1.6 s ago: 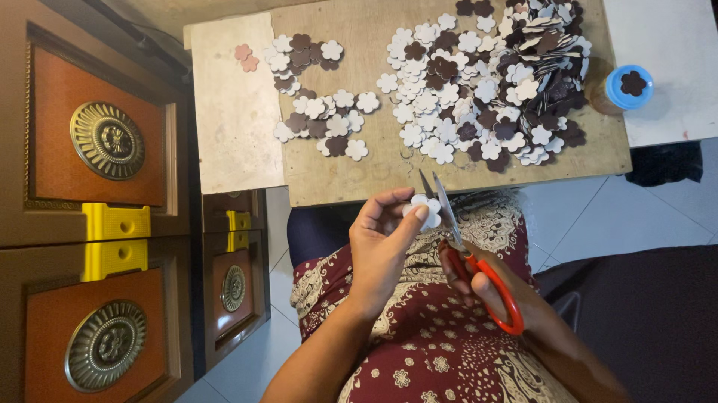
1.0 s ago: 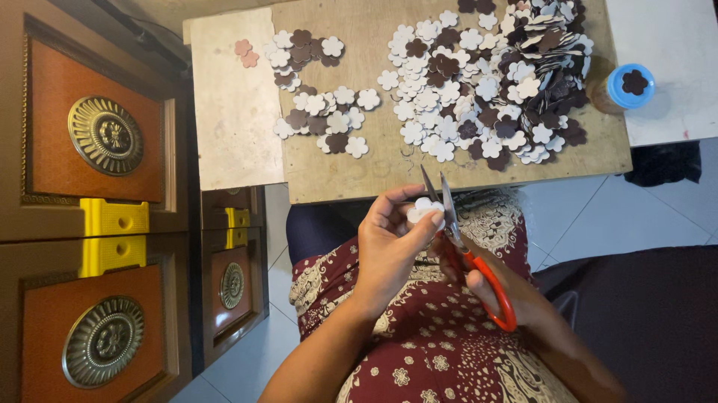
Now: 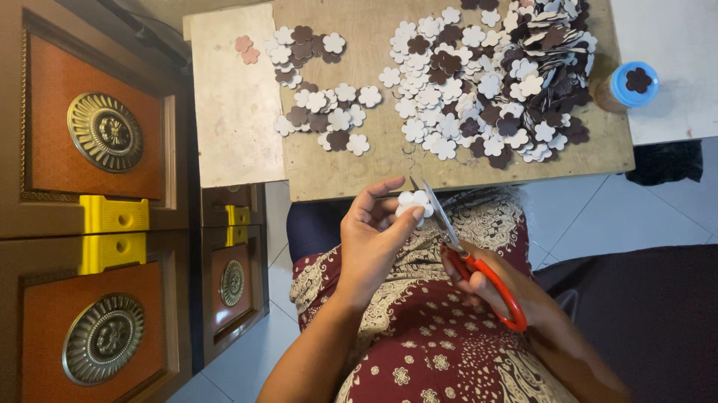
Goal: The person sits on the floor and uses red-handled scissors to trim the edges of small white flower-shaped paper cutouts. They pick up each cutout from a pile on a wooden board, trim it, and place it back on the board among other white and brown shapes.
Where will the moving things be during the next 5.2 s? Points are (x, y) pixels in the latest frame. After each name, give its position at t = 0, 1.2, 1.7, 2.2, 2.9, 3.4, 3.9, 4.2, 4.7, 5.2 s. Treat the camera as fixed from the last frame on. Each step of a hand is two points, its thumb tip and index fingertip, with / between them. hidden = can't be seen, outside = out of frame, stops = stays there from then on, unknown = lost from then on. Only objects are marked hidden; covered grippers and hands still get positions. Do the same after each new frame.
white and brown flower cutout: (415, 206) (418, 204) (417, 203) (434, 207) (446, 210) (439, 210) (441, 216) (433, 216) (422, 213) (417, 205)
left hand: (417, 213)/(401, 182) (417, 211)/(398, 179) (406, 203)/(387, 174) (431, 214)/(428, 199) (437, 217)/(436, 211) (432, 208)/(432, 202) (436, 214)/(435, 204) (429, 212)/(425, 201) (415, 207)/(412, 194) (427, 207)/(413, 182)
right hand: (480, 276)/(454, 278) (473, 279)/(447, 260) (473, 283)/(457, 281) (484, 275)/(441, 264) (483, 275)/(443, 257) (477, 275)/(445, 265) (481, 274)/(442, 255) (484, 279)/(445, 261) (483, 279)/(453, 273) (475, 280)/(451, 271)

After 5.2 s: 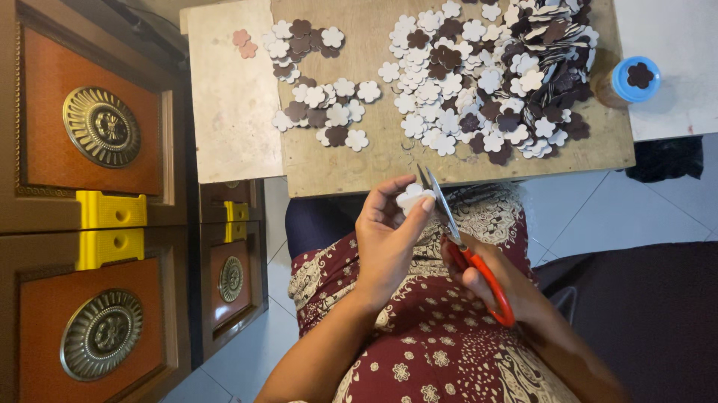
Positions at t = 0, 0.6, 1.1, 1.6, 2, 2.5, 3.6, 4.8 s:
white and brown flower cutout: (416, 201) (420, 205) (415, 201) (413, 197) (414, 194) (429, 201) (442, 203) (432, 209)
left hand: (426, 203)/(412, 179) (431, 209)/(419, 185) (420, 208)/(406, 182) (413, 204)/(400, 178) (409, 198)/(394, 173) (428, 205)/(420, 182) (438, 207)/(433, 205) (428, 205)/(423, 190)
right hand: (474, 276)/(450, 267) (477, 272)/(440, 257) (478, 278)/(450, 266) (477, 278)/(454, 270) (478, 281)/(464, 278) (478, 271)/(438, 254) (475, 271)/(447, 258) (482, 273)/(442, 253)

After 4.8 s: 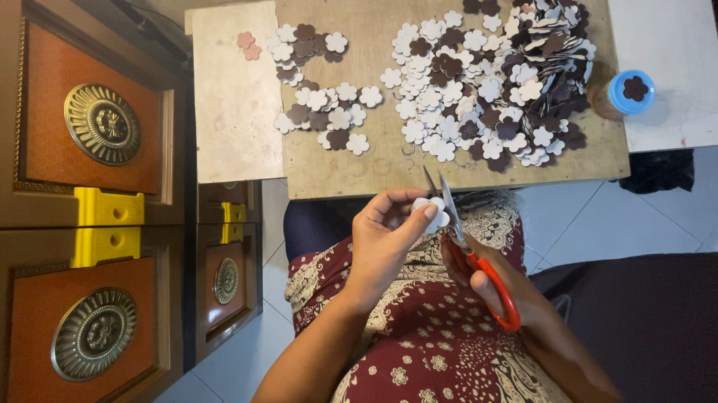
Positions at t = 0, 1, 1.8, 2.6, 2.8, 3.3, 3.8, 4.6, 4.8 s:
white and brown flower cutout: (431, 214) (419, 206) (422, 206) (416, 201) (417, 202) (419, 199) (442, 208) (437, 209) (441, 216)
left hand: (428, 210)/(422, 195) (427, 207)/(416, 185) (429, 213)/(413, 181) (413, 205)/(396, 175) (409, 202)/(390, 174) (411, 201)/(396, 175) (430, 209)/(431, 206) (429, 205)/(428, 203) (435, 211)/(435, 205)
right hand: (480, 278)/(440, 258) (476, 278)/(451, 275) (477, 278)/(440, 256) (476, 281)/(453, 277) (475, 286)/(458, 282) (471, 280)/(452, 278) (483, 271)/(446, 272) (478, 276)/(444, 266) (477, 274)/(439, 252)

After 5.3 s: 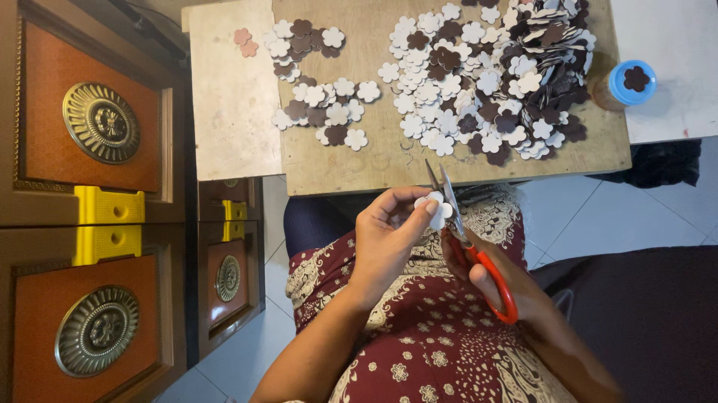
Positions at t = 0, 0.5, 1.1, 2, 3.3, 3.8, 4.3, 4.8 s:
white and brown flower cutout: (434, 209) (432, 216) (430, 219) (419, 213) (425, 201) (420, 198) (417, 194) (424, 200)
left hand: (430, 204)/(430, 192) (431, 210)/(431, 201) (429, 212)/(428, 205) (416, 205)/(413, 194) (432, 206)/(419, 182) (422, 204)/(409, 181) (413, 198)/(397, 175) (422, 205)/(410, 178)
right hand: (483, 271)/(442, 240) (475, 274)/(442, 240) (480, 277)/(444, 238) (480, 278)/(456, 267) (480, 268)/(444, 243) (476, 273)/(443, 252) (477, 275)/(461, 273) (478, 277)/(447, 260)

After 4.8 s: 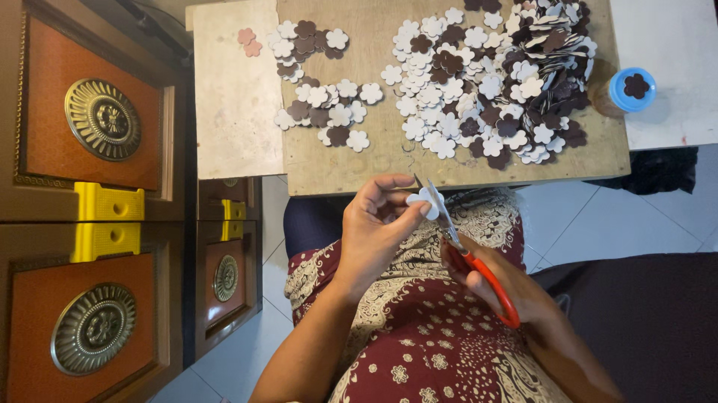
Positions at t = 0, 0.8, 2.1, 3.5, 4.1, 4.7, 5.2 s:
red-handled scissors: (460, 247) (465, 244) (467, 246) (522, 174) (526, 169) (504, 176) (470, 218)
white and brown flower cutout: (425, 203) (440, 206) (447, 216) (445, 201) (438, 200) (438, 208) (420, 194)
left hand: (423, 207)/(411, 180) (440, 213)/(432, 194) (439, 213)/(437, 209) (438, 217)/(434, 197) (423, 202)/(419, 185) (430, 207)/(429, 193) (415, 196)/(411, 187)
right hand: (478, 280)/(447, 263) (486, 272)/(446, 264) (484, 274)/(445, 235) (463, 204)/(473, 194) (478, 201)/(478, 193) (460, 208)/(470, 198) (469, 240)/(448, 233)

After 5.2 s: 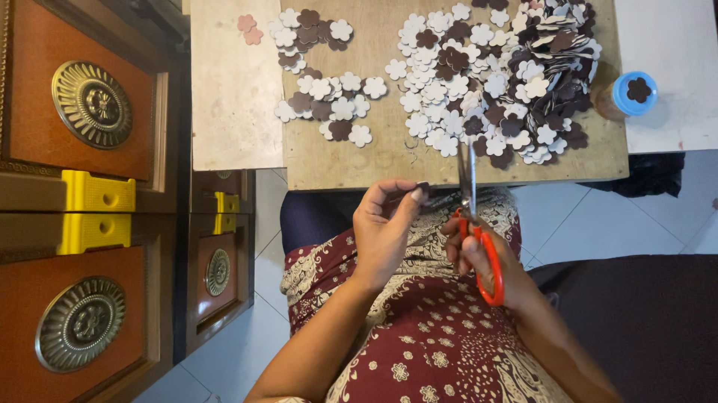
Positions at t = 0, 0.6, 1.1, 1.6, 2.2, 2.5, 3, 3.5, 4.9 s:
red-handled scissors: (470, 217) (449, 236) (452, 236) (454, 236) (453, 236) (452, 236) (453, 239) (455, 240) (528, 184)
white and brown flower cutout: (422, 191) (418, 189) (419, 195) (419, 195) (419, 195) (417, 196) (413, 199) (413, 202) (423, 209)
left hand: (416, 194)/(413, 184) (411, 195)/(401, 182) (417, 201)/(399, 181) (418, 202)/(402, 180) (418, 202)/(403, 180) (417, 202)/(401, 177) (412, 204)/(400, 178) (410, 206)/(399, 179) (421, 214)/(417, 196)
right hand: (469, 239)/(447, 231) (451, 258)/(425, 241) (456, 255)/(435, 248) (456, 259)/(433, 239) (463, 260)/(443, 255) (462, 260)/(447, 259) (461, 261)/(452, 264) (463, 263)/(456, 268) (466, 208)/(481, 200)

